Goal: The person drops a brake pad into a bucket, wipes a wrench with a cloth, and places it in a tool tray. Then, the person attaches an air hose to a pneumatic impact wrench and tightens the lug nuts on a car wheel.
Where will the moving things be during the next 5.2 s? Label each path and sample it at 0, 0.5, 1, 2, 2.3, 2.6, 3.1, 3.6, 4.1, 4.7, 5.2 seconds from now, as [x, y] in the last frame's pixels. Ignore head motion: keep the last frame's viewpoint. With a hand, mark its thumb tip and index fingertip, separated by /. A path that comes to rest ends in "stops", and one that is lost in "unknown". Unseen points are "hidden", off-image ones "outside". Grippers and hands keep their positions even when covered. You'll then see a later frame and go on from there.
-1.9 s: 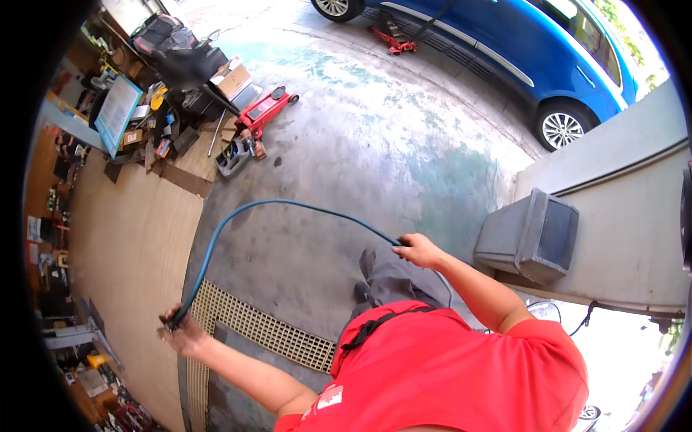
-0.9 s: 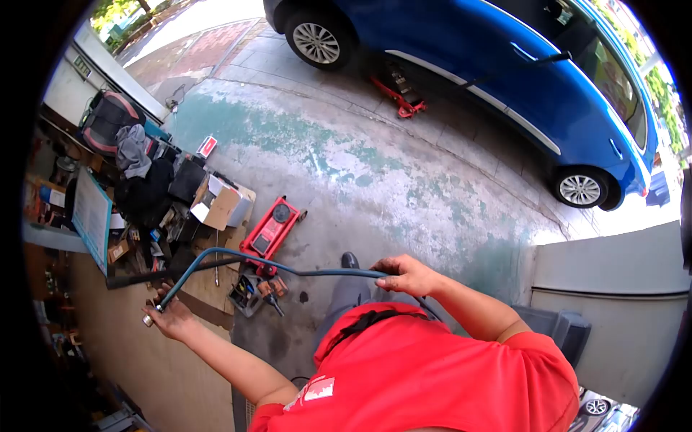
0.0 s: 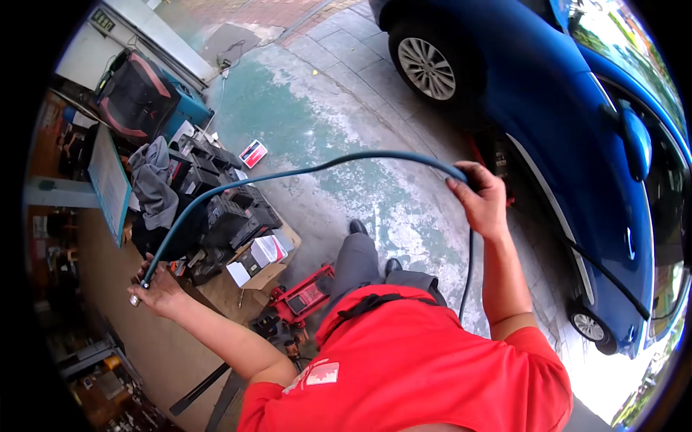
blue air hose: [319, 167] outside outside outside outside outside outside outside outside outside outside
left hand: [131, 289]/[137, 274] [133, 112]/[144, 101] [147, 44]/[154, 42] unknown
right hand: [450, 179]/[453, 168] outside outside unknown

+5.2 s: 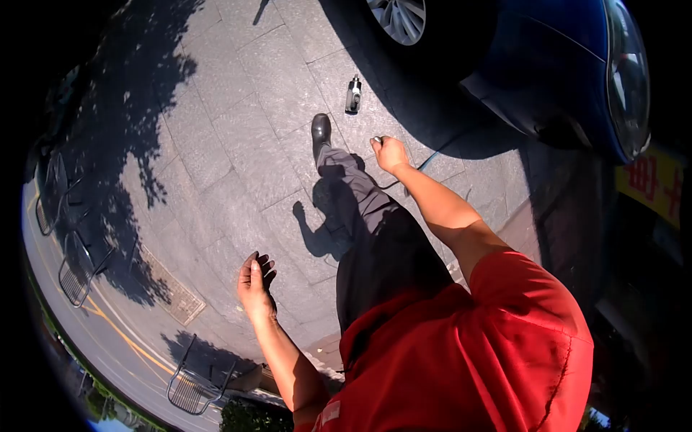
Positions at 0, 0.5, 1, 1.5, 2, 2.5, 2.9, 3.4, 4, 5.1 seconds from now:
blue air hose: [428, 161] [404, 108] [392, 103] [396, 99] [397, 98] [370, 121] [348, 102] [327, 51] [326, 44] [345, 26]
silver pneumatic impact wrench: [354, 96] [354, 96] [354, 95] [354, 94] [355, 93] [358, 100] [354, 73] [336, 25] [333, 27] [352, 20]
left hand: [254, 260]/[257, 251] [291, 177]/[289, 177] [245, 205]/[252, 198] [242, 69]/[250, 65] [290, 17]/[300, 13] outside [309, 1]/outside [324, 18]/[333, 11] outside outside
right hand: [373, 137]/[381, 141] [353, 96]/[360, 103] [354, 92]/[360, 97] [354, 91]/[360, 98] [355, 89]/[360, 97] [358, 89]/[363, 91] [348, 64]/[353, 69] [329, 18]/[328, 23] [324, 21]/[338, 20] [347, 8]/[355, 5]

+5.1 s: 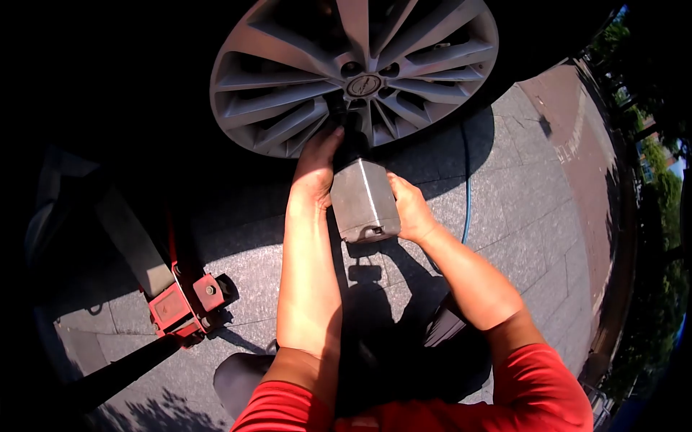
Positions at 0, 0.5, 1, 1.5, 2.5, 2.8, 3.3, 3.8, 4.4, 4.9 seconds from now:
blue air hose: [467, 205] [476, 205] [473, 204] [485, 215] [505, 220] [505, 216] [519, 209] [521, 207] [511, 209] [516, 212]
silver pneumatic impact wrench: [362, 194] [359, 188] [358, 185] [348, 181] [383, 192] [414, 184] [409, 164] [425, 162] [424, 156] [408, 157]
dark impact socket: [338, 111] [337, 107] [338, 105] [334, 105] [343, 107] [391, 79] [383, 76] [391, 75] [389, 75] [386, 75]
left hand: [341, 126]/[349, 122] [326, 122]/[338, 121] [328, 96]/[358, 112] [328, 94]/[351, 110] [351, 105]/[372, 116] [400, 89]/[413, 106] [401, 72]/[408, 83] [411, 71]/[418, 82] [398, 66]/[418, 74] [396, 64]/[408, 75]
right hand: [382, 191]/[379, 172] [381, 190]/[378, 166] [374, 187]/[376, 163] [359, 200]/[368, 164] [397, 206]/[400, 173] [437, 170]/[421, 162] [416, 184]/[415, 159] [423, 185]/[418, 161] [412, 180]/[406, 160] [420, 164]/[408, 150]

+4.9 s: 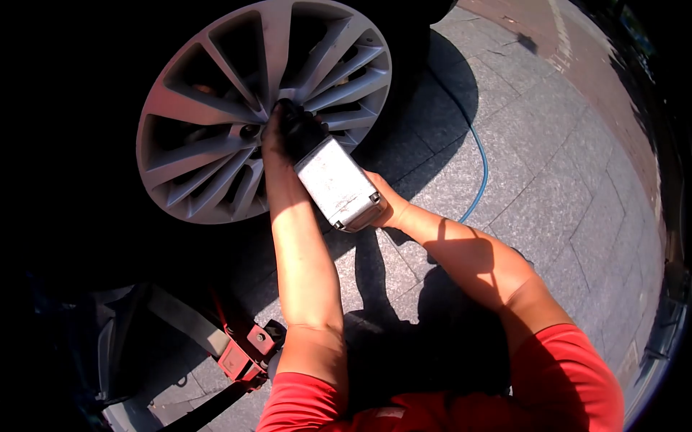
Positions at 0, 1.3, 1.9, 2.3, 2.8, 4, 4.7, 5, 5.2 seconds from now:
blue air hose: [486, 173] [496, 170] [486, 162] [495, 171] [482, 163] [489, 161] [452, 168] [465, 168] [453, 169]
silver pneumatic impact wrench: [333, 178] [353, 185] [353, 183] [359, 224] [343, 207] [344, 218] [312, 204] [305, 211] [309, 202]
dark impact socket: [287, 110] [306, 126] [307, 127] [303, 152] [288, 152] [290, 153] [248, 139] stops
left hand: [276, 102]/[293, 103] [294, 119]/[316, 122] [303, 116]/[312, 121] [301, 157]/[322, 161] [290, 144]/[299, 145] [285, 155]/[309, 158] [245, 137]/[272, 133] [239, 138]/[261, 135] [250, 131]/[266, 132]
right hand: [346, 180]/[330, 172] [359, 196]/[350, 175] [357, 184]/[352, 173] [369, 201]/[357, 199] [345, 210]/[336, 195] [357, 212]/[351, 192] [315, 210]/[305, 196] [318, 231]/[305, 198] [318, 240]/[304, 199]

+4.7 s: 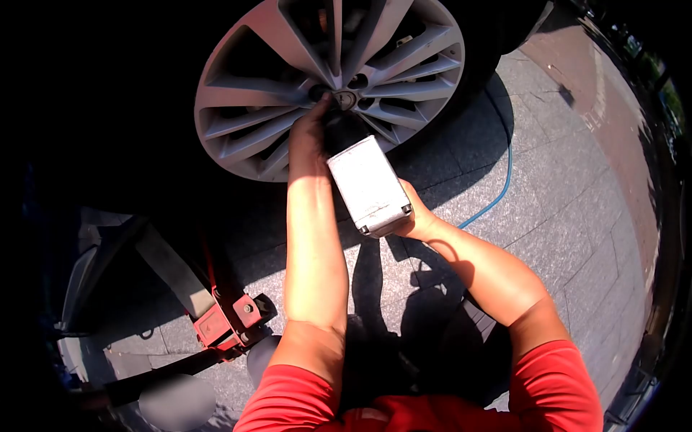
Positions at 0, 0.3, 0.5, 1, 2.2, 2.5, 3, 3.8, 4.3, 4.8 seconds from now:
blue air hose: [507, 181] [517, 184] [507, 182] [502, 181] [502, 175] [504, 177] [528, 191] [530, 176] [537, 177] [518, 167]
silver pneumatic impact wrench: [367, 180] [360, 185] [366, 177] [365, 175] [365, 172] [361, 173] [403, 196] [398, 175] [410, 177] [399, 161]
dark impact socket: [323, 98] [323, 96] [328, 96] [318, 95] [325, 96] [325, 95] [364, 116] [371, 107] [368, 87] [364, 86]
left hand: [316, 96]/[344, 102] [313, 95]/[338, 99] [325, 92]/[339, 99] [319, 92]/[336, 95] [318, 88]/[345, 91] [314, 86]/[344, 91] [368, 116]/[387, 127] [368, 99]/[382, 108] [360, 91]/[386, 102] [365, 77]/[375, 86]
right hand: [374, 185]/[364, 170] [367, 208]/[363, 172] [366, 215]/[364, 172] [365, 219]/[359, 180] [364, 198]/[360, 169] [361, 205]/[359, 166] [404, 220]/[404, 181] [401, 195]/[401, 164] [415, 192]/[412, 156] [398, 196]/[397, 150]

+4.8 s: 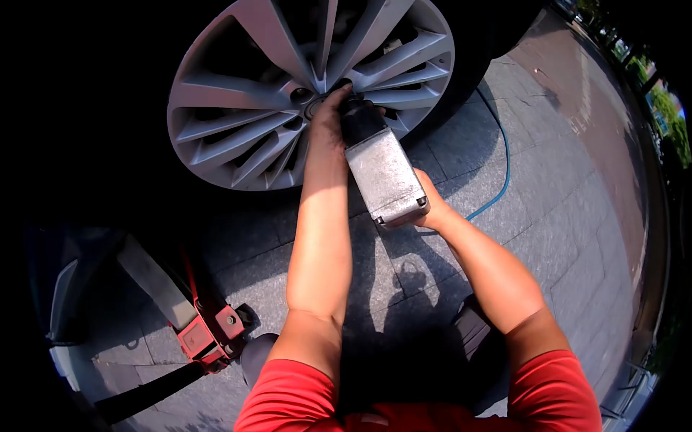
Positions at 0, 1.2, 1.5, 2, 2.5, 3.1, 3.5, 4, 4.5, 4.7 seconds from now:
blue air hose: [507, 178] [510, 182] [519, 193] [498, 188] [510, 191] [584, 160] hidden hidden hidden hidden
silver pneumatic impact wrench: [382, 172] [353, 199] [359, 221] [328, 202] [326, 210] [604, 354] hidden hidden hidden hidden
dark impact socket: [345, 91] [323, 132] [323, 140] [300, 130] [303, 133] [559, 151] hidden hidden hidden hidden
left hand: [346, 81]/[357, 91] [322, 124]/[335, 133] [324, 142]/[338, 151] [290, 117]/[308, 128] [290, 122]/[308, 129] [543, 164]/[560, 193] unknown
right hand: [380, 209]/[379, 159] [362, 217]/[359, 186] [368, 222]/[367, 199] [337, 230]/[337, 187] [350, 217]/[347, 185] [596, 328]/[592, 283] unknown

